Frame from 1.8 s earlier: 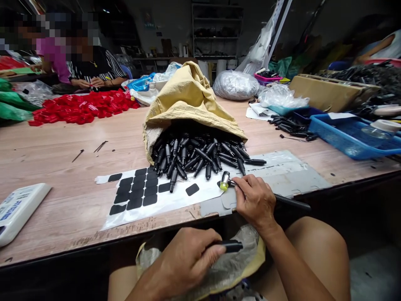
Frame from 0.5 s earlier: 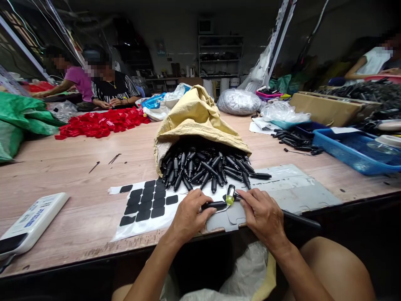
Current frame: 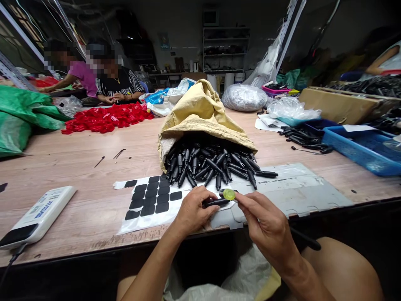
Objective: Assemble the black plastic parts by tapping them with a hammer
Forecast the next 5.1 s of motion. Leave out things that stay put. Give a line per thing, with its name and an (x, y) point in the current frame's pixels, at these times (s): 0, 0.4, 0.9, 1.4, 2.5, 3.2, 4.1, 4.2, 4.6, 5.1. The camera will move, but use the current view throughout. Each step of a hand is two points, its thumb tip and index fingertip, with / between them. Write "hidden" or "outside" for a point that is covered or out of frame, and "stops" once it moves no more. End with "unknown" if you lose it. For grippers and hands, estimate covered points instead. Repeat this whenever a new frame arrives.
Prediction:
small hammer with yellow-green tip and black handle: (228, 194) (229, 194) (241, 192) (238, 196) (238, 196) (238, 196) (238, 196) (237, 195) (244, 186) (231, 191)
black plastic pen-shaped part: (191, 179) (191, 179) (191, 179) (191, 179) (191, 179) (192, 185) (217, 199) stops
left hand: (218, 206)/(219, 201) (218, 207)/(219, 202) (217, 199)/(218, 203) (210, 189)/(214, 207) (104, 164)/(146, 143) (192, 190)/(196, 185) (221, 204)/(225, 195) (219, 204)/(220, 196) (220, 202)/(221, 199) (220, 200)/(223, 201)
right hand: (245, 206)/(232, 193) (248, 208)/(233, 194) (257, 197)/(247, 190) (253, 197)/(245, 193) (252, 198)/(245, 192) (252, 198)/(245, 193) (252, 198)/(246, 192) (252, 197)/(245, 191) (257, 195)/(248, 186) (248, 205)/(235, 192)

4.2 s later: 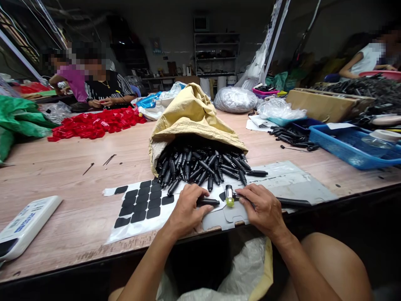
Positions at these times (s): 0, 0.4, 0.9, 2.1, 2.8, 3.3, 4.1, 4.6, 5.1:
small hammer with yellow-green tip and black handle: (229, 196) (234, 186) (221, 192) (220, 186) (228, 187) (228, 193) stops
left hand: (211, 206)/(212, 198) (212, 204)/(213, 201) (212, 202)/(215, 203) (210, 204)/(214, 198) (211, 203)/(214, 199) (201, 188)/(206, 205) (174, 198)/(179, 174) (179, 184)/(177, 184) (186, 188)/(182, 185)
right hand: (243, 197)/(237, 192) (247, 195)/(238, 186) (238, 205)/(224, 193) (234, 200)/(223, 189) (243, 198)/(232, 189) (242, 196)/(234, 190) stops

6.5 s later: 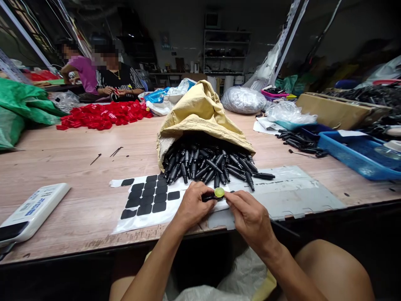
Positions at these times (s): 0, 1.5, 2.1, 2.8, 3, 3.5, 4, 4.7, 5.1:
small hammer with yellow-green tip and black handle: (219, 193) (236, 192) stops
black plastic pen-shaped part: (210, 196) (222, 245) hidden hidden hidden hidden hidden hidden hidden
left hand: (214, 200)/(218, 197) (228, 256)/(232, 249) (164, 157)/(164, 156) (199, 159)/(200, 161) (215, 144)/(216, 148) (214, 145)/(221, 151) (153, 140)/(158, 143) (141, 144)/(156, 146) (181, 156)/(176, 157)
right hand: (236, 202)/(223, 191) (249, 195)/(243, 189) stops

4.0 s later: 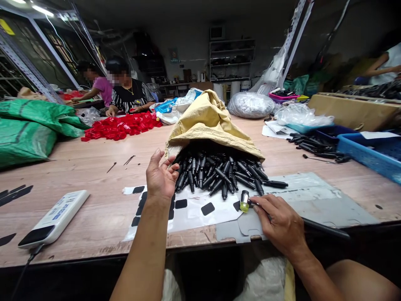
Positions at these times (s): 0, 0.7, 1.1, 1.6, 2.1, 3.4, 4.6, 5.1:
small hammer with yellow-green tip and black handle: (244, 201) (244, 202) (244, 201) (245, 202) (245, 200) (236, 206) (236, 207) (250, 206)
black plastic pen-shaped part: hidden hidden hidden (190, 179) (220, 210) (220, 212) (219, 213) (218, 207)
left hand: (160, 151)/(165, 153) (150, 155)/(163, 156) (187, 165)/(182, 167) (196, 184)/(194, 175) (223, 215)/(223, 209) (220, 216)/(222, 211) (223, 216)/(224, 212) (220, 203)/(223, 208)
right hand: (257, 206)/(251, 198) (257, 205)/(251, 198) (258, 206)/(251, 198) (258, 205)/(251, 198) (259, 205)/(251, 199) (250, 216)/(239, 207) (250, 218)/(236, 208) (265, 210)/(255, 205)

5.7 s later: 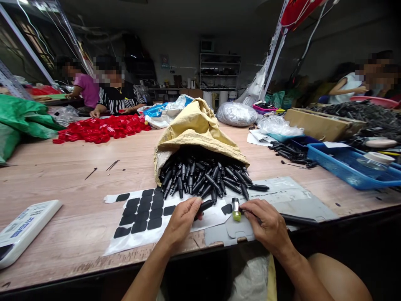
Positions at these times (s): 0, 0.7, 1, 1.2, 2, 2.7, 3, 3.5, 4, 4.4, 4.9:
small hammer with yellow-green tip and black handle: (236, 209) (236, 210) (236, 209) (237, 210) (237, 209) (237, 210) (229, 204) (215, 211) (234, 202) (231, 207) (231, 206)
black plastic pen-shaped part: (202, 207) (186, 198) (223, 267) (225, 293) hidden hidden hidden hidden hidden hidden hidden
black plastic pen-shaped part: hidden hidden hidden hidden (196, 181) (208, 216) (208, 216) (206, 215) (208, 211) (197, 200) (222, 237)
left hand: (202, 198)/(203, 215) (186, 187)/(193, 196) (219, 253)/(215, 274) (216, 291)/(215, 300) (202, 184)/(197, 185) (212, 221)/(210, 214) (209, 221)/(212, 217) (209, 219)/(213, 216) (211, 215)/(211, 214) (194, 194)/(202, 205) (220, 240)/(219, 244)
right hand: (249, 211)/(241, 208) (248, 212)/(240, 205) (249, 212)/(241, 205) (249, 211)/(241, 205) (249, 211)/(241, 206) (250, 211)/(242, 205) (241, 213)/(232, 204) (229, 219)/(215, 209) (245, 210)/(236, 202) stops

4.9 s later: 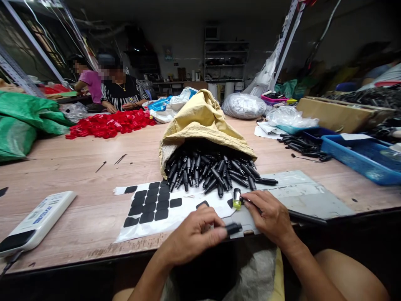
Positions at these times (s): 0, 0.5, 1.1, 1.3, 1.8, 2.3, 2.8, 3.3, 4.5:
small hammer with yellow-green tip and black handle: (237, 199) (237, 200) (237, 198) (237, 199) (237, 198) (227, 189) (229, 187) (239, 202) (237, 208)
black plastic pen-shaped part: hidden hidden (219, 168) (218, 170) (216, 205) (215, 205) (215, 205) (214, 197) hidden
left hand: (226, 232)/(225, 236) (222, 207)/(215, 180) (223, 173)/(213, 179) (218, 176)/(214, 179) (218, 209)/(216, 204) (216, 210)/(215, 205) (216, 210)/(215, 205) (211, 192)/(209, 208) outside/(232, 286)
right hand: (249, 202)/(242, 196) (249, 202)/(241, 196) (249, 201)/(242, 196) (249, 202)/(242, 196) (250, 202)/(241, 196) (239, 199)/(230, 190) (238, 199)/(228, 190) (252, 205)/(242, 198) (248, 209)/(242, 204)

